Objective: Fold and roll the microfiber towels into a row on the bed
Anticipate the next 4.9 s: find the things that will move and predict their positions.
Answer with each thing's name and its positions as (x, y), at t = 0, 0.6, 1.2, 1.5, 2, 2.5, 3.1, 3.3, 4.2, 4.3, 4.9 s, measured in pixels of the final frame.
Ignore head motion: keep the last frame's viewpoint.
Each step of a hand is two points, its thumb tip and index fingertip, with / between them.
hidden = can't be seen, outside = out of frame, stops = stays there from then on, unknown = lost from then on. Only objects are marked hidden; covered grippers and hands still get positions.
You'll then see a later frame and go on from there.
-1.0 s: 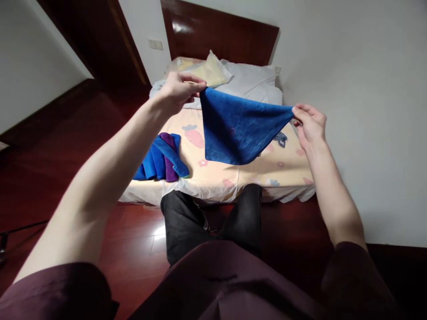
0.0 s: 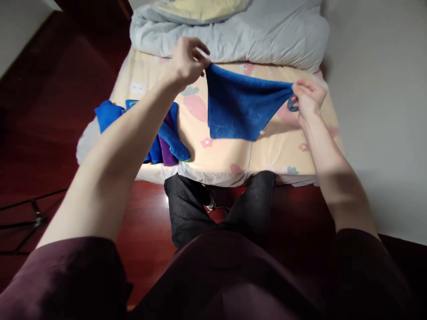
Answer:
blue microfiber towel: (242, 105) (231, 137) (231, 142) (231, 144) (230, 145) (231, 144) (231, 136) stops
left hand: (209, 64)/(209, 55) (207, 158)/(205, 151) (208, 163)/(204, 161) (211, 137)/(207, 136) (213, 118)/(210, 119) (216, 112)/(214, 113) (216, 109)/(211, 106) (221, 111)/(219, 104) (229, 149)/(228, 139) (225, 154)/(224, 144) (209, 160)/(216, 155)
right hand: (290, 81)/(294, 81) (247, 162)/(254, 160) (248, 170)/(257, 165) (248, 150)/(258, 147) (250, 125)/(253, 127) (255, 121)/(256, 124) (254, 118)/(256, 118) (247, 114)/(247, 108) (235, 149)/(235, 139) (238, 156)/(237, 146) (249, 165)/(243, 158)

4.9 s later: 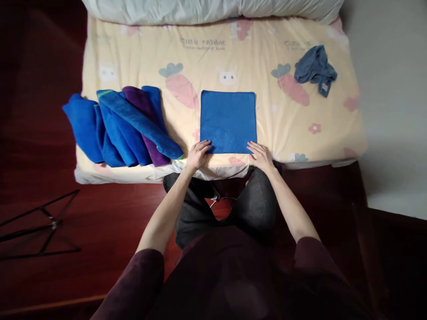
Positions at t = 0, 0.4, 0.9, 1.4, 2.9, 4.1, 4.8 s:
blue microfiber towel: (228, 123) (228, 121) (226, 129) (225, 129) (225, 128) (224, 133) (225, 140)
left hand: (205, 155)/(213, 149) (203, 148)/(207, 144) (199, 149)/(200, 153) (200, 147)/(200, 154) (208, 162)/(206, 148) (200, 155)/(200, 150) (199, 154)/(198, 159)
right hand: (251, 156)/(244, 149) (252, 149)/(247, 145) (252, 146)/(253, 151) (254, 144)/(253, 146) (247, 158)/(240, 149) (253, 153)/(251, 150) (251, 150)/(253, 151)

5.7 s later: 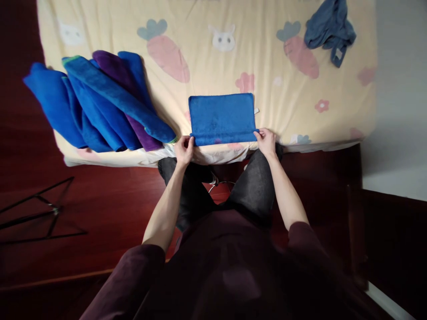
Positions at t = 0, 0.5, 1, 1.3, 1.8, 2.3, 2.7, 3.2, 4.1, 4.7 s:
left hand: (193, 136)/(193, 140) (193, 146)/(194, 140) (207, 147)/(212, 137) (200, 144)/(205, 134) (195, 135)/(196, 134) (195, 135)/(194, 135) (191, 133)/(191, 137) (189, 131)/(190, 135) (189, 131)/(189, 133) (203, 142)/(200, 130)
right hand: (254, 132)/(255, 133) (264, 136)/(259, 132) (251, 142)/(246, 130) (255, 140)/(251, 127) (258, 137)/(251, 129) (257, 136)/(252, 131) (254, 132)/(253, 135) (254, 132)/(254, 137) (259, 130)/(259, 134) (251, 141)/(246, 128)

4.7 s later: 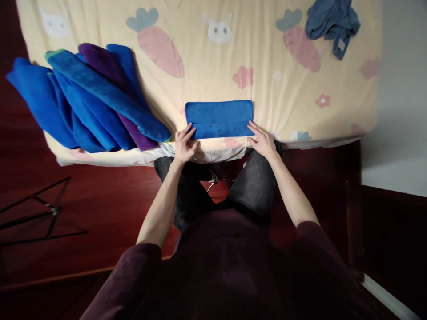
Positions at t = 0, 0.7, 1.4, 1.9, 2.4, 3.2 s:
left hand: (200, 141)/(196, 128) (192, 132)/(192, 122) (186, 123)/(187, 127) (187, 121)/(187, 127) (187, 121)/(183, 124) (200, 107)/(197, 109)
right hand: (249, 139)/(244, 125) (252, 131)/(244, 120) (248, 119)/(253, 127) (248, 118)/(252, 127) (251, 118)/(254, 121) (238, 128)/(232, 118)

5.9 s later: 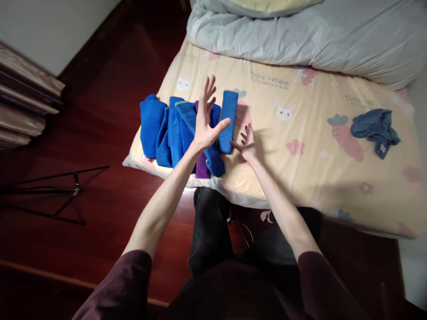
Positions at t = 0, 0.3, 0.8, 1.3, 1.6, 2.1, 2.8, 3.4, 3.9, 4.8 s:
gray-blue towel with white tag: (375, 128) (375, 128) (375, 128) (375, 128) (375, 128) (357, 192) (334, 248) outside outside (390, 316)
left hand: (232, 117)/(216, 76) (246, 137)/(247, 129) (241, 149)/(247, 135) (292, 195)/(308, 186) (291, 194)/(304, 185) (293, 195)/(295, 184) (275, 283)/(278, 265) (280, 319)/(265, 291) (223, 241)/(223, 238) (220, 237)/(211, 200)

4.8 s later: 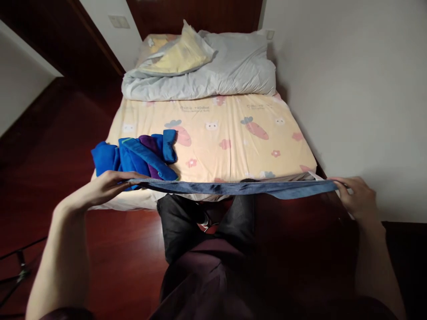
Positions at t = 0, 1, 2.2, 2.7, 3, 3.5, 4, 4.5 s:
gray-blue towel with white tag: (234, 188) (224, 127) (234, 153) (235, 148) stops
left hand: (141, 181)/(148, 181) (154, 114)/(156, 113) (183, 181)/(186, 184) (218, 161)/(218, 153) (206, 164)/(204, 155) (194, 165)/(191, 157) (193, 165)/(192, 159) (189, 142)/(189, 140)
right hand: (333, 182)/(328, 179) (301, 126)/(298, 122) (277, 172)/(274, 172) (225, 158)/(222, 150) (237, 160)/(237, 154) (266, 159)/(269, 153) (213, 163)/(216, 156) (215, 165)/(217, 158)

